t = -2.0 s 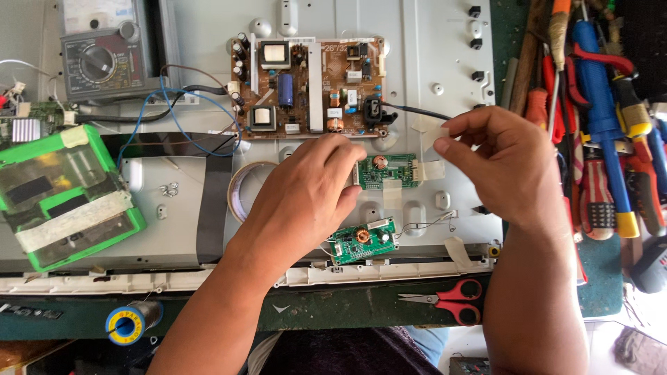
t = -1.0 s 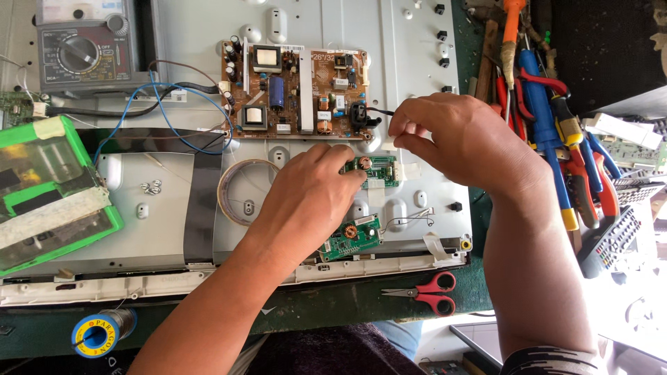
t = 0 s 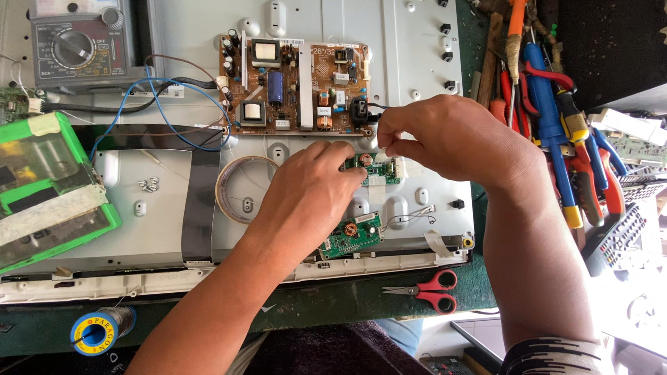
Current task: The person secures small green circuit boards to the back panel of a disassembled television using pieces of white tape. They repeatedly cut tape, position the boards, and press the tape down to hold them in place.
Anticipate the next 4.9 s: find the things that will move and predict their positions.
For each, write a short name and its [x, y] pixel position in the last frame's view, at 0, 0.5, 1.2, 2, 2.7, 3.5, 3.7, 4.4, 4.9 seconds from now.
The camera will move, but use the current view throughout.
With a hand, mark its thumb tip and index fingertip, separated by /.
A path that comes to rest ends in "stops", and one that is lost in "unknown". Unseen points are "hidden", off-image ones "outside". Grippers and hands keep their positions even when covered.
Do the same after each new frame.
right hand: [394, 142]/[393, 148] [393, 144]/[389, 148] [384, 156]/[387, 139] [390, 155]/[388, 151] [385, 147]/[394, 146] [384, 168]/[378, 152] [396, 160]/[390, 148] [394, 151]/[388, 138] [385, 152]/[382, 140]

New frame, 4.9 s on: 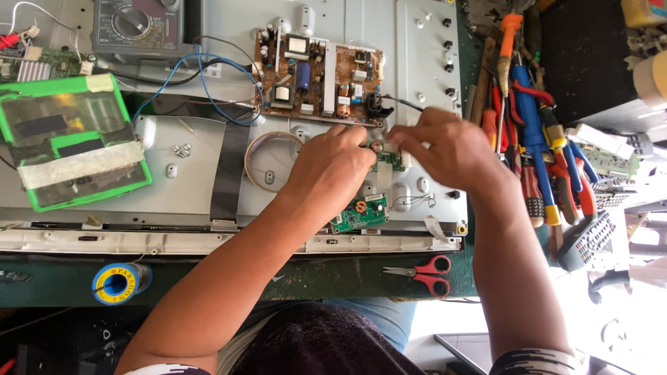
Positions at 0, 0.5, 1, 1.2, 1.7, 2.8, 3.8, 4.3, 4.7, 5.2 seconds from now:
left hand: [361, 167]/[359, 167] [360, 160]/[357, 168] [359, 162]/[358, 170] [360, 165]/[359, 168] [357, 165]/[363, 164] [344, 160]/[361, 130] [352, 162]/[363, 136] [381, 191]/[387, 183] [385, 193]/[388, 181] [363, 167]/[361, 163]
right hand: [395, 140]/[392, 132] [390, 142]/[397, 133] [386, 146]/[394, 137] [394, 146]/[398, 136] [409, 130]/[413, 121] [477, 232]/[480, 229] [485, 232]/[488, 233] [478, 232]/[488, 228] stops

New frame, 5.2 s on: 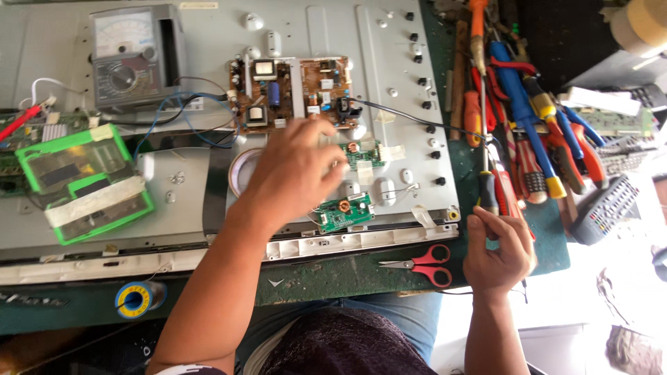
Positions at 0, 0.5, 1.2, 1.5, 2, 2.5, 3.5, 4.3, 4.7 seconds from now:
roll of masking tape: [248, 172] [248, 172] [248, 172] [248, 172] [248, 172] [267, 179] [320, 268] [331, 323] [339, 315]
left hand: [338, 166]/[338, 162] [343, 167]/[337, 152] [329, 171]/[322, 144] [333, 168]/[326, 146] [331, 164]/[327, 147] [267, 139]/[267, 136] [317, 335]/[317, 325] outside/[340, 365] [355, 350]/[336, 325]
right hand: [471, 213]/[479, 209] [421, 175]/[400, 150] [491, 191]/[491, 179] [487, 221]/[492, 215] [487, 217]/[485, 216] [491, 222]/[487, 223] [358, 365]/[378, 324] [357, 353]/[361, 354] [369, 326]/[369, 326]

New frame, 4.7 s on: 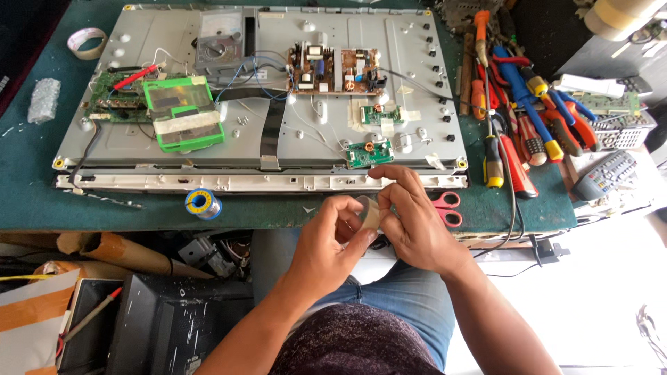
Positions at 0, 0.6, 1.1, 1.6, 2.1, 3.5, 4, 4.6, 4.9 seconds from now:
roll of masking tape: [360, 217] [360, 253] [370, 210] [380, 197] [376, 210] [351, 202] [361, 197] [295, 136] [268, 111]
red utility knife: [515, 165] [515, 165] [511, 159] [522, 188] [427, 174] [396, 201] [400, 196] [520, 157] [510, 164]
small piece of white tape: hidden hidden hidden hidden hidden hidden hidden [298, 83] [344, 76]
left hand: [372, 234]/[358, 210] [380, 229]/[388, 222] [371, 221]/[358, 200] [383, 210]/[365, 191] [376, 212]/[367, 193] [358, 207]/[357, 174] [368, 201]/[367, 169] [290, 111]/[299, 80] [344, 111]/[333, 56]
right hand: [385, 208]/[384, 210] [406, 193]/[401, 194] [515, 179]/[526, 162] [481, 197]/[491, 192] [391, 194]/[406, 188] [397, 208]/[381, 191] [398, 202]/[392, 185] [515, 169]/[528, 146] [525, 139]/[531, 130]

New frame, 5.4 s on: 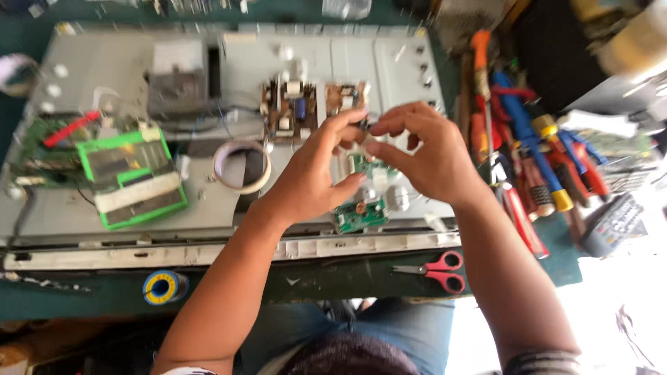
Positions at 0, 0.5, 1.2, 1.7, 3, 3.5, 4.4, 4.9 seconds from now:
small piece of white tape: [367, 143] [364, 164] [357, 183] stops
left hand: [365, 179]/[362, 111] [330, 165]/[343, 158] [336, 176]/[343, 174] [334, 174]/[344, 174] [336, 175]/[350, 166] [334, 173]/[347, 172] [338, 172]/[353, 166] [339, 174]/[350, 171]
right hand: [369, 150]/[375, 131] [363, 155]/[361, 152] [350, 173]/[354, 169] [349, 176]/[351, 171] [352, 182]/[350, 177] [372, 185]/[365, 176] [361, 184]/[360, 179] [354, 181]/[350, 172]

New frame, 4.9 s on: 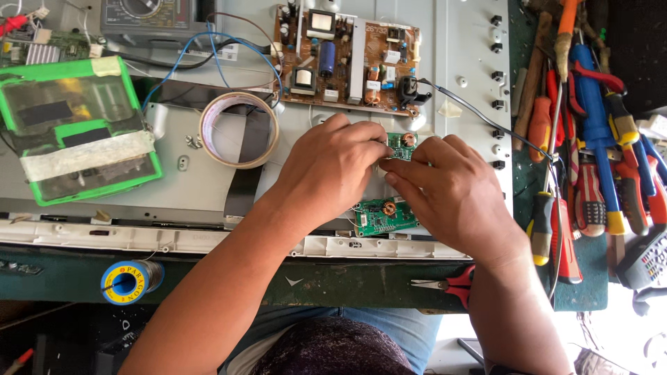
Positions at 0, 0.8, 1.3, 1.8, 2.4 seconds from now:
left hand: [368, 159]/[382, 158] [370, 153]/[380, 155] [369, 164]/[372, 172] [364, 167]/[362, 173] [384, 159]/[406, 119]
right hand: [391, 177]/[386, 163] [401, 178]/[391, 159] [419, 168]/[408, 158] [403, 169]/[393, 161] [490, 130]/[484, 115]

